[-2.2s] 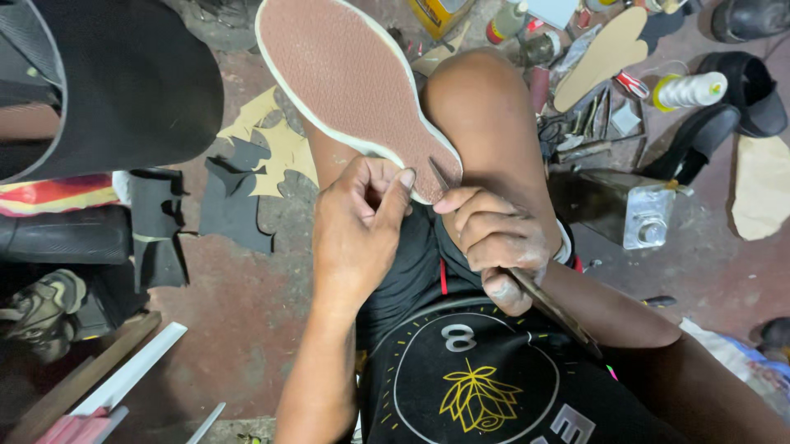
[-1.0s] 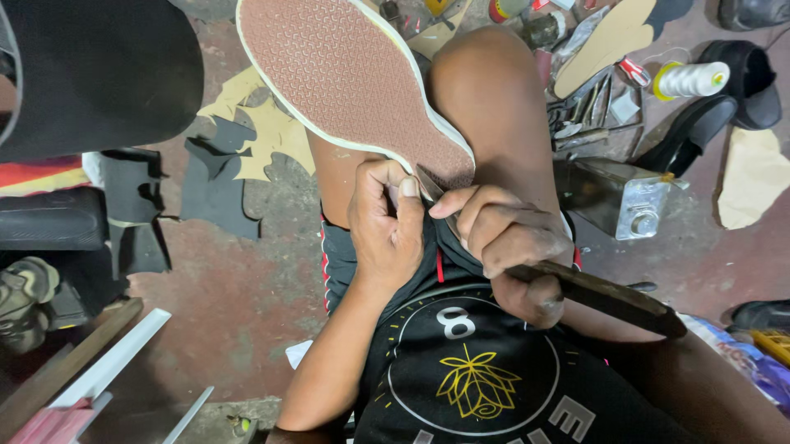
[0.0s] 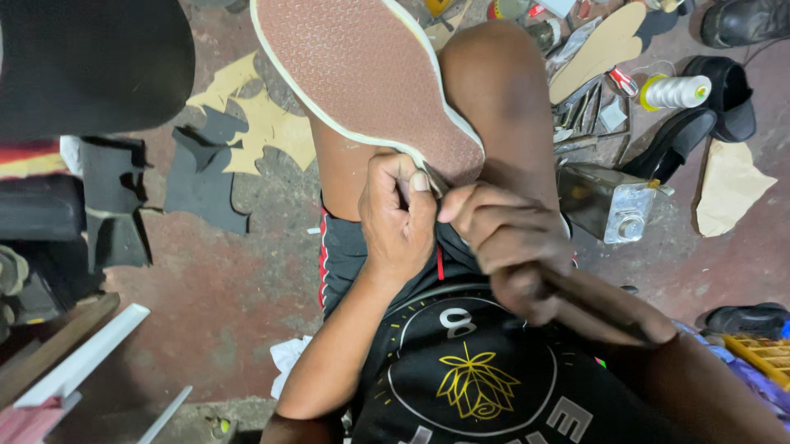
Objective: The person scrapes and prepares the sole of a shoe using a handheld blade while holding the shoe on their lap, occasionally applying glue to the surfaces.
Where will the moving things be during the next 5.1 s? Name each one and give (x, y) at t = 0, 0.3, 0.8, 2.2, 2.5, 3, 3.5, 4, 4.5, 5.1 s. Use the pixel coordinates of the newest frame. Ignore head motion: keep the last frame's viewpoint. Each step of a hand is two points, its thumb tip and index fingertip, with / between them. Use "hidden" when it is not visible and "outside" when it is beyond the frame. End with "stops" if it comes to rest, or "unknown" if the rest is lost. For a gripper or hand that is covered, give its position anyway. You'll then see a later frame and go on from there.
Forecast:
white shoe with brown sole: (364, 81) (362, 76) (366, 71) (367, 70) (365, 75) (381, 84) (381, 83) (380, 85) (388, 96) (385, 86)
curved shoemaker's knife: (541, 274) (598, 233) (575, 253) (570, 257) (561, 263) (549, 268) (552, 281) (566, 273) (557, 274) (602, 264)
left hand: (419, 170)/(412, 175) (418, 175)/(414, 176) (434, 159)/(418, 170) (430, 167)/(424, 169) (430, 167)/(423, 171) (431, 166)/(422, 168) (434, 167)/(423, 169) (431, 170)/(422, 170) (432, 171)/(419, 172) (390, 170)/(383, 164)
right hand: (521, 283)/(488, 266) (639, 250)/(541, 233) (572, 261)/(510, 236) (570, 277)/(503, 243) (559, 284)/(497, 248) (531, 279)/(484, 245) (533, 286)/(492, 259) (503, 267)/(503, 252) (488, 257)/(487, 246) (619, 274)/(542, 252)

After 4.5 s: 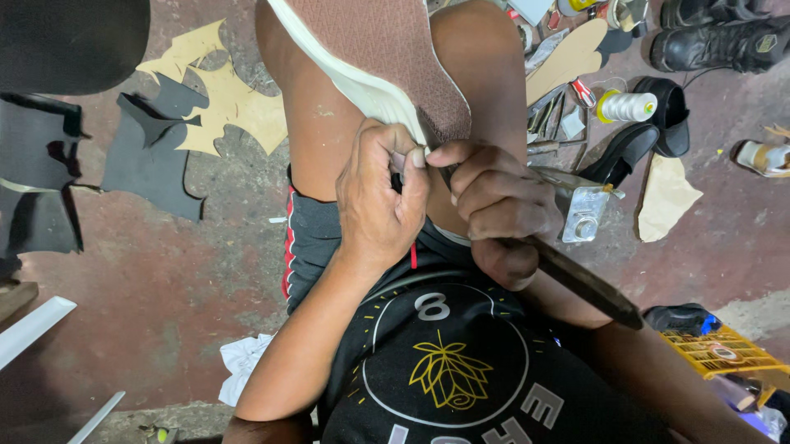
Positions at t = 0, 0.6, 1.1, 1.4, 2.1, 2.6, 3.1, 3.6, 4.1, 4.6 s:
white shoe with brown sole: (379, 64) (377, 52) (379, 40) (379, 40) (377, 41) (374, 30) (374, 29) (384, 41) (389, 69) (386, 56)
curved shoemaker's knife: (543, 254) (589, 243) (572, 246) (576, 241) (563, 264) (541, 258) (540, 252) (559, 232) (588, 238) (566, 211)
left hand: (418, 149)/(406, 149) (376, 144)/(368, 138) outside outside outside outside outside outside outside outside
right hand: (476, 237)/(474, 227) (608, 251)/(528, 234) (585, 262)/(506, 229) (594, 260)/(505, 233) (549, 279)/(495, 240) (502, 240)/(485, 236) (505, 240)/(481, 226) (540, 242)/(493, 220) (559, 233)/(523, 237) (538, 204)/(504, 215)

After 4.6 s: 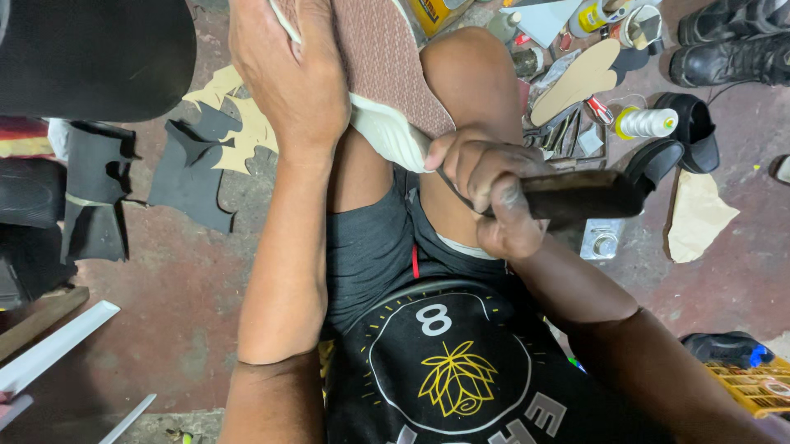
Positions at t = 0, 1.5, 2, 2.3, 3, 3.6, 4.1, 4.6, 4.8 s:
white shoe with brown sole: (380, 72) (380, 67) (376, 69) (372, 73) (387, 50) (376, 64) (381, 64) (377, 55) (389, 47)
curved shoemaker's knife: (537, 197) (513, 225) (531, 214) (587, 175) (555, 205) (560, 216) (562, 205) (569, 193) (600, 159)
left hand: outside outside outside outside (423, 132)/(407, 133) (410, 140)/(405, 143) (406, 155)/(396, 158) (431, 180)/(427, 143) (422, 165)/(418, 95)
right hand: (506, 187)/(486, 207) (483, 219)/(471, 216) (517, 218)/(483, 215) (620, 173)/(542, 188) (530, 209)/(508, 206) (529, 214)/(508, 210) (543, 204)/(510, 199) (557, 186)/(522, 187) (613, 152)/(556, 165)

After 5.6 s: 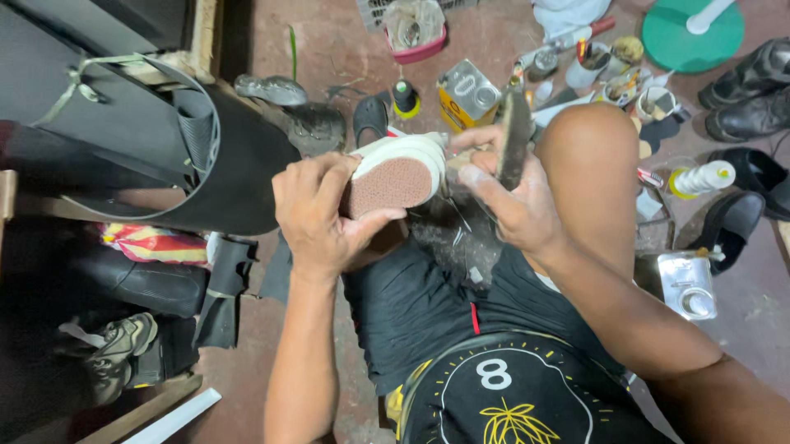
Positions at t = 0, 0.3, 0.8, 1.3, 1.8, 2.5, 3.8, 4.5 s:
white shoe with brown sole: (393, 179) (392, 177) (418, 240) (417, 259) (412, 266) (426, 236) (430, 240) (431, 244)
curved shoemaker's knife: (513, 138) (477, 145) (444, 161) (424, 173) (422, 183) (508, 170) (474, 227) (475, 231)
left hand: (408, 212)/(355, 169) (399, 208)/(358, 178) (427, 226)/(376, 187) (392, 221)/(391, 195) (370, 211)/(385, 205) (379, 186)/(391, 170) (390, 196)/(399, 180) (393, 197)/(405, 183)
right hand: (471, 175)/(461, 149) (433, 188)/(433, 134) (426, 186)/(406, 175) (420, 197)/(406, 199) (412, 202)/(398, 204) (528, 141)/(487, 141) (444, 215)/(448, 178) (443, 211)/(444, 171)

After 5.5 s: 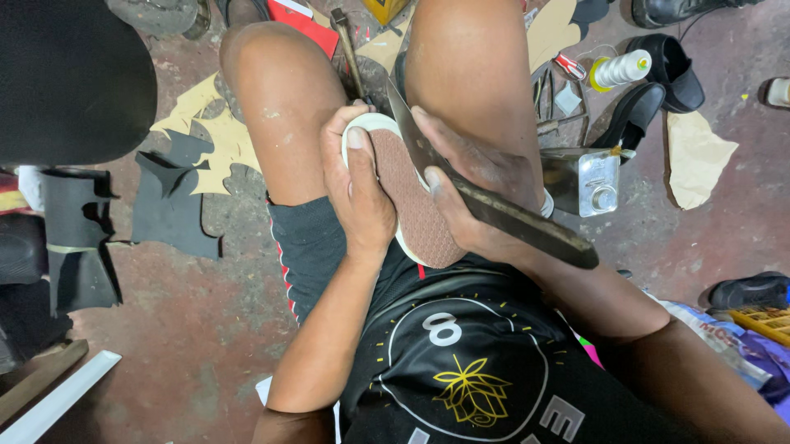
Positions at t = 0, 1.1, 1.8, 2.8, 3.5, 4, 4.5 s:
white shoe with brown sole: (407, 194) (405, 190) (403, 192) (368, 191) (357, 133) (379, 107) (378, 139)
curved shoemaker's knife: (472, 195) (471, 166) (463, 174) (462, 136) (363, 58) (380, 72) (394, 83)
left hand: (353, 133)/(365, 110) (348, 134)/(363, 106) (348, 135)/(361, 110) (279, 146)/(297, 114) (266, 77)/(274, 59) (318, 52)/(307, 47) (326, 78)/(332, 58)
right hand: (434, 173)/(424, 111) (425, 142)/(428, 78) (418, 149)/(419, 85) (418, 113)/(403, 48) (337, 86)/(317, 51) (335, 85)/(333, 65) (390, 101)/(384, 73)

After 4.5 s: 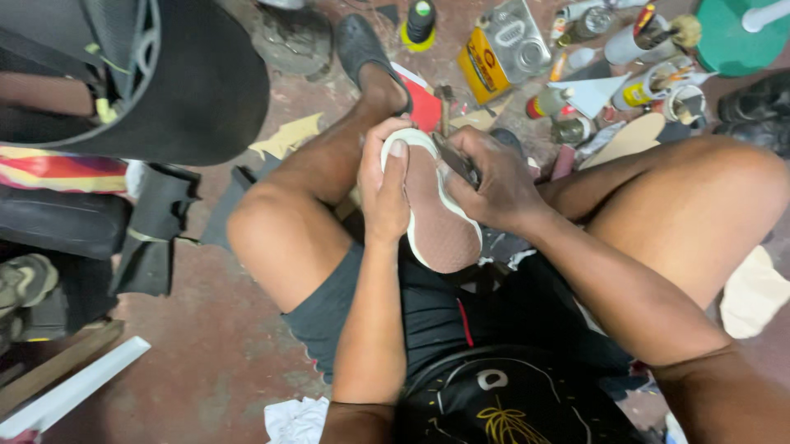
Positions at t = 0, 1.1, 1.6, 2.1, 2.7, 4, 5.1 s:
white shoe with brown sole: (430, 203) (451, 213) (442, 199) (441, 205) (432, 204) (427, 201) (422, 199)
curved shoemaker's knife: (457, 160) (465, 162) (548, 97) (496, 131) (484, 163) (482, 180) (479, 198)
left hand: (401, 143)/(408, 127) (412, 130)/(426, 121) (396, 130)/(411, 112) (372, 136)/(396, 120) (368, 138)/(386, 120) (370, 137)/(388, 120) (368, 139)/(379, 120)
right hand: (449, 174)/(451, 151) (462, 165)/(466, 145) (500, 112)/(494, 108) (490, 148)/(505, 100) (463, 166)/(480, 136) (465, 177)/(483, 152) (455, 189)/(458, 157)

